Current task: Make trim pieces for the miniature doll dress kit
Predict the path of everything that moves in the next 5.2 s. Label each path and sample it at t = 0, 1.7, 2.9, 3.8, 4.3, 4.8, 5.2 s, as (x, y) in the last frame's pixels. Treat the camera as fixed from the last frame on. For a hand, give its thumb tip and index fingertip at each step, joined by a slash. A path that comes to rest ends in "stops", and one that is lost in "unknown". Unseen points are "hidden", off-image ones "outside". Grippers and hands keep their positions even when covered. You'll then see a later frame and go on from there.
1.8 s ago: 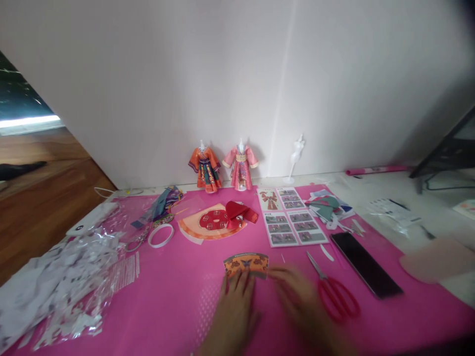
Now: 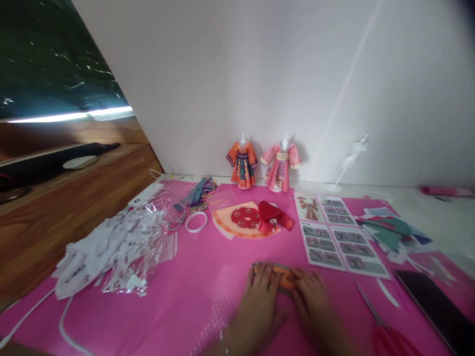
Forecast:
small oval floral trim piece: hidden (199, 205) (230, 231) (247, 253) stops
red patterned fabric piece: (259, 217) (259, 217) (259, 217) (265, 216) (269, 216) (272, 214) (272, 214)
white tape roll: (196, 222) (196, 222) (196, 222) (196, 222) (196, 222) (195, 226) (206, 233)
left hand: (288, 312)/(283, 275) (200, 208)/(194, 205) (230, 231)/(228, 223) (260, 234)/(256, 217) (256, 230)/(254, 214) (206, 234)/(202, 230) (210, 240)/(212, 238)

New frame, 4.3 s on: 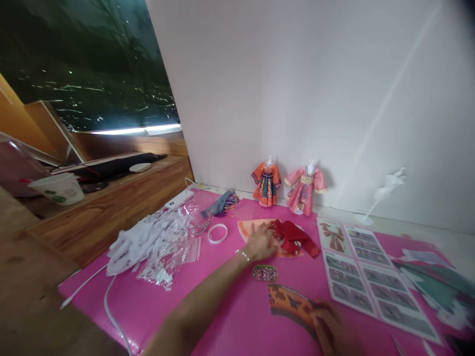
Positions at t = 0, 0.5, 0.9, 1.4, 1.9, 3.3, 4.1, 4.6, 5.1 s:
white tape roll: (217, 233) (219, 233) (229, 242) (250, 261) (278, 307) outside outside outside outside
left hand: (276, 248)/(275, 232) (228, 242)/(224, 238) (231, 249)/(234, 247) (244, 268)/(244, 272) (273, 320)/(266, 329) outside outside outside outside
right hand: (316, 319)/(311, 317) (315, 318)/(310, 317) (317, 318)/(311, 319) (317, 317)/(311, 317) (327, 315)/(321, 310) outside outside outside outside

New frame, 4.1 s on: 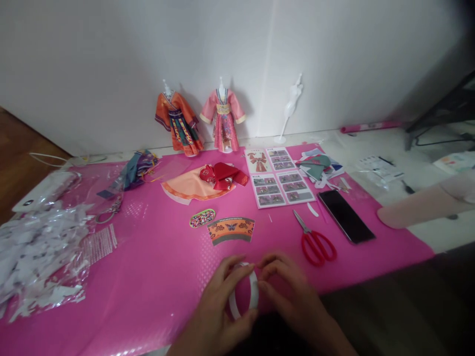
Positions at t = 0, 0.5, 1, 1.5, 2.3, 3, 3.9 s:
white tape roll: (243, 292) (247, 294) (246, 288) (230, 279) (220, 280) (214, 293) (213, 303)
red-handled scissors: (313, 241) (313, 241) (313, 241) (311, 239) (286, 281) (263, 307) (269, 321)
left hand: (249, 310)/(252, 268) (254, 304)/(253, 268) (251, 291)/(256, 268) (232, 272)/(237, 255) (218, 272)/(228, 257) (214, 291)/(224, 266) (207, 311)/(226, 277)
right hand: (261, 280)/(263, 285) (262, 275)/(267, 282) (263, 267)/(266, 275) (311, 243)/(314, 236) (286, 283)/(275, 261) (277, 324)/(256, 311) outside/(258, 308)

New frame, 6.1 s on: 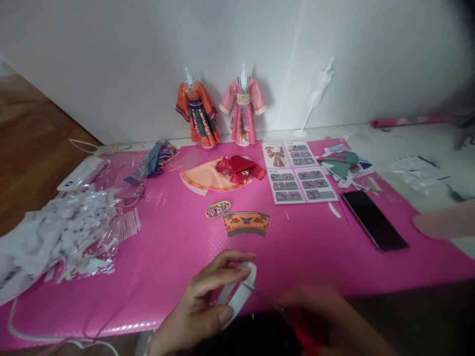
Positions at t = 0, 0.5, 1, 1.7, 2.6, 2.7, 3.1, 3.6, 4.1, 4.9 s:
white tape roll: (237, 293) (238, 293) (238, 292) (238, 292) (239, 292) (240, 292) (241, 290) (236, 287) (201, 250) (201, 250)
red-handled scissors: (293, 320) (293, 321) (293, 321) (294, 320) (298, 319) (298, 319) (299, 319) (305, 317) (310, 296) (295, 291)
tiny strip of white tape: hidden hidden hidden hidden hidden hidden hidden (253, 283) (265, 275) (253, 280)
left hand: (229, 316)/(247, 273) (230, 317)/(249, 272) (230, 319)/(249, 273) (232, 316)/(249, 274) (236, 315)/(253, 276) (237, 314)/(254, 275) (238, 313)/(254, 274) (239, 306)/(256, 275) (212, 255)/(217, 239) (248, 273)/(241, 280)
right hand: outside/(272, 320) outside/(273, 325) outside/(279, 327) outside/(276, 329) outside/(284, 326) (289, 355)/(282, 325) outside/(280, 319) (312, 331)/(285, 308) (323, 302)/(299, 289) (302, 294)/(286, 287)

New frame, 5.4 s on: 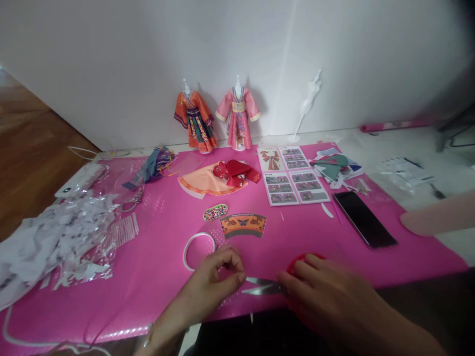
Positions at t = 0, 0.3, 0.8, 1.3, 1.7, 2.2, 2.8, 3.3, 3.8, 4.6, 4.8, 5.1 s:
orange butterfly-print curved fabric piece: (243, 224) (243, 224) (243, 224) (243, 224) (243, 224) (243, 224) (243, 223) (250, 236) stops
red-handled scissors: (288, 287) (288, 287) (288, 281) (323, 242) (318, 241) (323, 241) stops
tiny strip of white tape: (251, 279) (251, 278) (253, 269) (243, 255) (247, 254) (260, 257) (278, 244) (288, 248) (267, 226) hidden hidden hidden
left hand: (244, 274)/(239, 280) (243, 273)/(239, 279) (243, 269)/(245, 273) (235, 253)/(234, 263) (245, 252)/(239, 260) (255, 255)/(248, 263) (265, 258)/(263, 242) (274, 289)/(277, 252) (276, 274)/(272, 244) (273, 267)/(269, 238) stops
right hand: (294, 293)/(281, 285) (294, 292)/(279, 282) (295, 287)/(283, 280) (317, 244)/(320, 234) (316, 243)/(312, 234) (264, 257)/(267, 258) (281, 244)/(283, 251) (292, 249)/(293, 255) (272, 226)/(270, 231) stops

